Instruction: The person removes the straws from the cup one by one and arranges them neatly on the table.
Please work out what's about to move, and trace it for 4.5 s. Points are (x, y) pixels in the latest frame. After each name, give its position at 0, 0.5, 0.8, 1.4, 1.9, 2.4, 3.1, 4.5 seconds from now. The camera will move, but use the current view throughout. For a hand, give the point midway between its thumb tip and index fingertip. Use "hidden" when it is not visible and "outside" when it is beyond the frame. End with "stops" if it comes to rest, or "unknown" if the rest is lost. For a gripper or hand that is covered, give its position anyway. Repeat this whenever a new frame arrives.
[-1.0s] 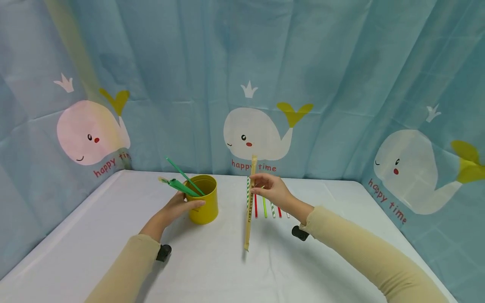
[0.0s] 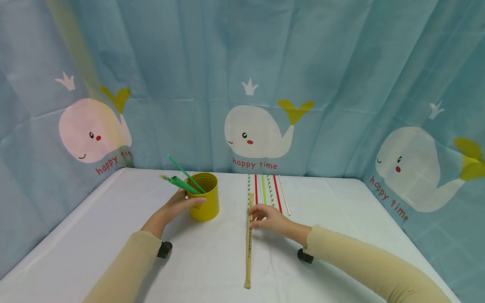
brown paper-wrapped straw: (249, 238) (250, 246) (249, 250) (248, 254) stops
right hand: (244, 222) (243, 232) (243, 237) (243, 240) (241, 240) (239, 231) (201, 191) (193, 188)

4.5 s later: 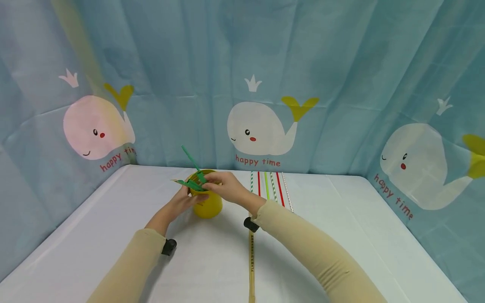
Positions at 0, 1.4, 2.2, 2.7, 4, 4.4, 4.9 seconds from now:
green paper-wrapped straw: (201, 181) (217, 171) (253, 155) (269, 183) (265, 240) (265, 249) (264, 253)
right hand: (196, 186) (206, 166) (251, 148) (260, 167) (256, 220) (254, 232) (255, 233)

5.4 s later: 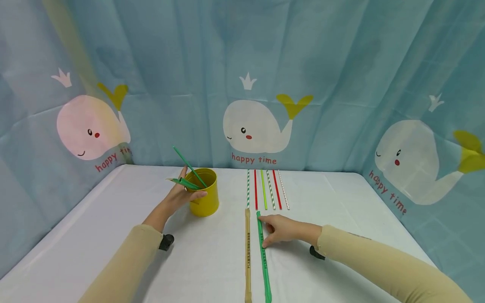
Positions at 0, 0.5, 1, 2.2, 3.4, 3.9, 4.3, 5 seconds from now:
green paper-wrapped straw: hidden hidden hidden (192, 185) (215, 174) (218, 174) (216, 177) (232, 157)
right hand: (254, 234) (252, 232) (249, 225) (180, 186) (211, 168) (215, 168) (213, 174) (237, 145)

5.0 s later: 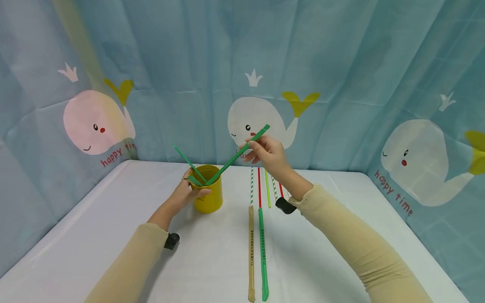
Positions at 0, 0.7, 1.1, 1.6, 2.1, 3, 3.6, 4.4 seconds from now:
green paper-wrapped straw: (237, 155) (275, 170) (278, 184) (281, 203) (280, 224) (276, 247) stops
right hand: (242, 143) (273, 138) (272, 163) (273, 182) (269, 204) (267, 232) stops

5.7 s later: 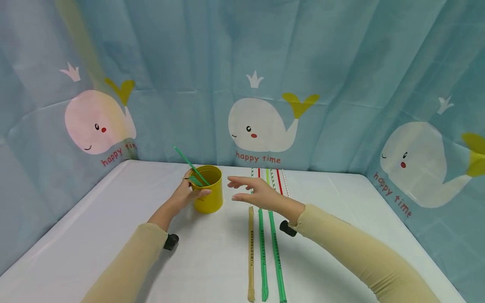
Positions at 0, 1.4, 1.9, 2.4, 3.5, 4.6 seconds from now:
green paper-wrapped straw: (199, 183) (208, 176) (212, 175) (229, 163) (280, 192) (289, 243)
right hand: (225, 190) (201, 180) (204, 174) (224, 154) (276, 170) (278, 219)

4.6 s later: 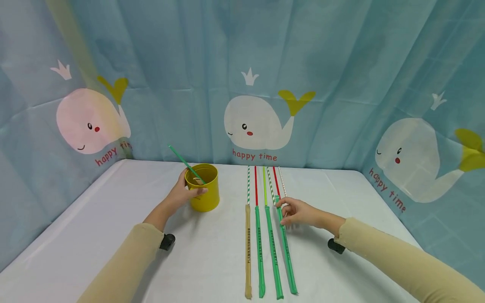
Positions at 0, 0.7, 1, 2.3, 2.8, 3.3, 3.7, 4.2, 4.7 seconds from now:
brown paper-wrapped straw: (199, 180) (199, 180) (199, 180) (199, 180) (199, 180) (199, 180) (210, 177) (220, 172) (224, 171)
right hand: (274, 217) (273, 227) (269, 225) (238, 194) (206, 181) (192, 181) (201, 177) (218, 167) (225, 166)

